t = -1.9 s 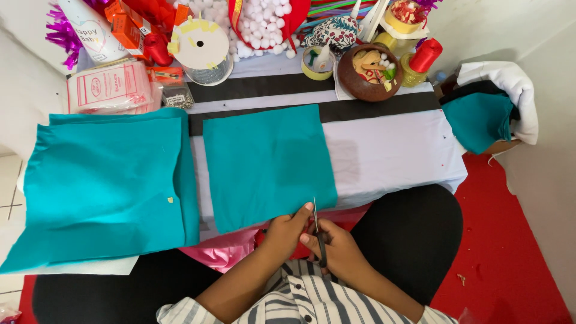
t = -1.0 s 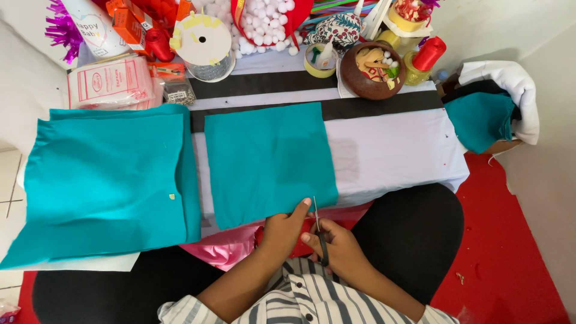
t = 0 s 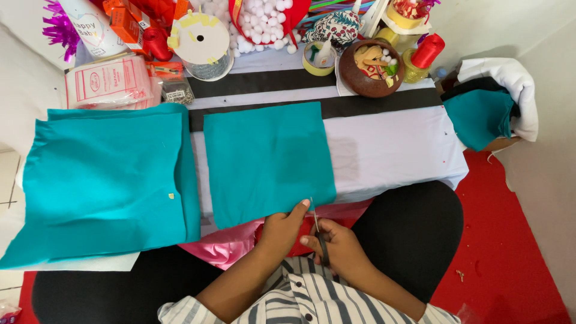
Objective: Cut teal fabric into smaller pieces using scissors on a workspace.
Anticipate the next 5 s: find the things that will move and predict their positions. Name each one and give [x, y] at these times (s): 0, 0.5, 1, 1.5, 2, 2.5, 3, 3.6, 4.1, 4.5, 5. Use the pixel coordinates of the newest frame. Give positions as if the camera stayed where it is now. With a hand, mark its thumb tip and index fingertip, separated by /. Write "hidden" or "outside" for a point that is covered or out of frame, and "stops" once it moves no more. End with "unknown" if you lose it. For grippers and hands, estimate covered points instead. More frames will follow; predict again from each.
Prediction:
black-handled scissors: [319, 233] [320, 217] [320, 217] [321, 214] [320, 210] [320, 211] [318, 203] [319, 200] [318, 201] [320, 197] [318, 192]
small teal fabric square: [268, 164] [270, 163] [270, 164] [271, 166] [272, 169] [273, 173] [272, 175] [273, 184] stops
left hand: [307, 202]/[300, 222] [309, 203]/[311, 212] [312, 200]/[311, 210] [310, 205]/[313, 213] [309, 208]/[314, 223] [309, 212]/[315, 227] [309, 216]/[315, 214] [313, 225]/[322, 237] [312, 226]/[322, 239] [315, 227]/[323, 242] [314, 226]/[323, 244]
right hand: [302, 237]/[313, 242] [303, 220]/[308, 224] [304, 219]/[307, 223] [305, 212]/[309, 223] [303, 210]/[307, 220] [302, 211]/[310, 222] [300, 203]/[313, 215] [300, 199]/[321, 212] [299, 204]/[315, 214] [300, 195]/[327, 208] [297, 191]/[314, 205]

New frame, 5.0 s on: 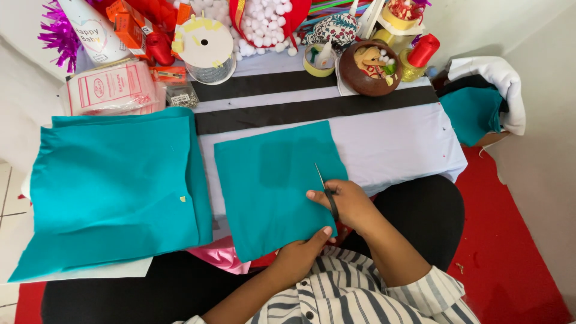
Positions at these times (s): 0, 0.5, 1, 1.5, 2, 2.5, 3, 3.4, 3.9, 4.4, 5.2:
black-handled scissors: [327, 192] [325, 186] [322, 183] [320, 175] [320, 175] [319, 174] [319, 165] [313, 162] [313, 156] [311, 153] [310, 148]
right hand: [306, 192]/[323, 204] [305, 182]/[329, 195] [302, 184]/[322, 194] [299, 173]/[324, 184] [298, 173]/[329, 181] [300, 175]/[327, 181] [298, 167]/[325, 175] [293, 164]/[322, 168] [291, 154]/[321, 162] [291, 154]/[318, 159] [290, 149]/[310, 157]

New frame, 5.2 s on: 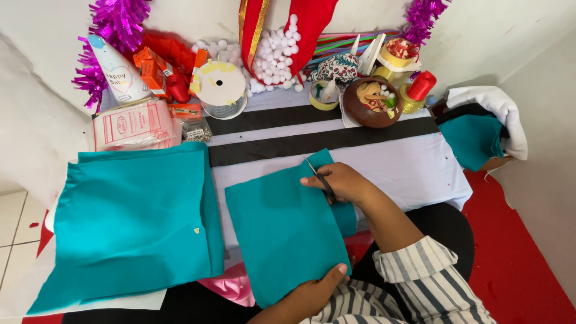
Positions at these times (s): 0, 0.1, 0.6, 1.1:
black-handled scissors: [320, 179] [320, 178] [317, 178] [348, 173]
left hand: [341, 262]/[341, 273] [341, 262]/[343, 273] [341, 261]/[338, 271] [334, 255]/[323, 254]
right hand: [300, 180]/[320, 188] [300, 179]/[323, 185] [297, 181]/[321, 185] [336, 172]/[334, 177]

